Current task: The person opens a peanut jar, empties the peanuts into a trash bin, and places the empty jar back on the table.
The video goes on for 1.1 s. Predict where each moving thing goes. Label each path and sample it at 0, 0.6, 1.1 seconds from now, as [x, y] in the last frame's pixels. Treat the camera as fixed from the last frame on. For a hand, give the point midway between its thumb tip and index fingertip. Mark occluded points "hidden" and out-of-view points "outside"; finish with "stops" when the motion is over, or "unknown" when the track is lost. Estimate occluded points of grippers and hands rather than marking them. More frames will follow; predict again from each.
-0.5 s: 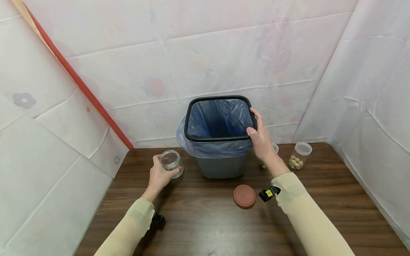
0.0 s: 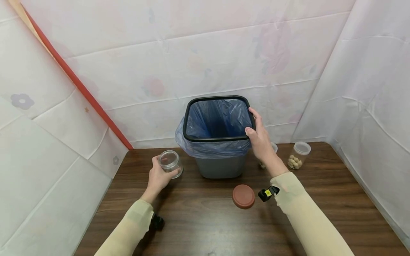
left hand: [165, 164] [153, 156] [157, 123]

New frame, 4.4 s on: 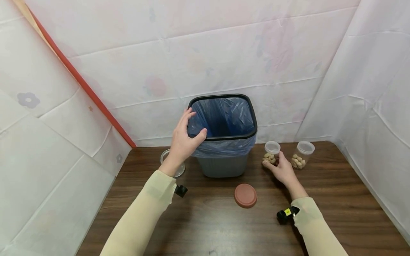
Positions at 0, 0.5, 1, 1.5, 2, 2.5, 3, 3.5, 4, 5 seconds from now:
clear lidded jar of peanuts: [270, 154] [271, 155] [272, 156] [273, 157] [265, 173] [260, 185] [251, 190] [245, 195] [243, 199] [242, 200]
right hand: [264, 158] [264, 159] [264, 161] [266, 162] [259, 177] [254, 189] [245, 193] [238, 198] [236, 202] [235, 203]

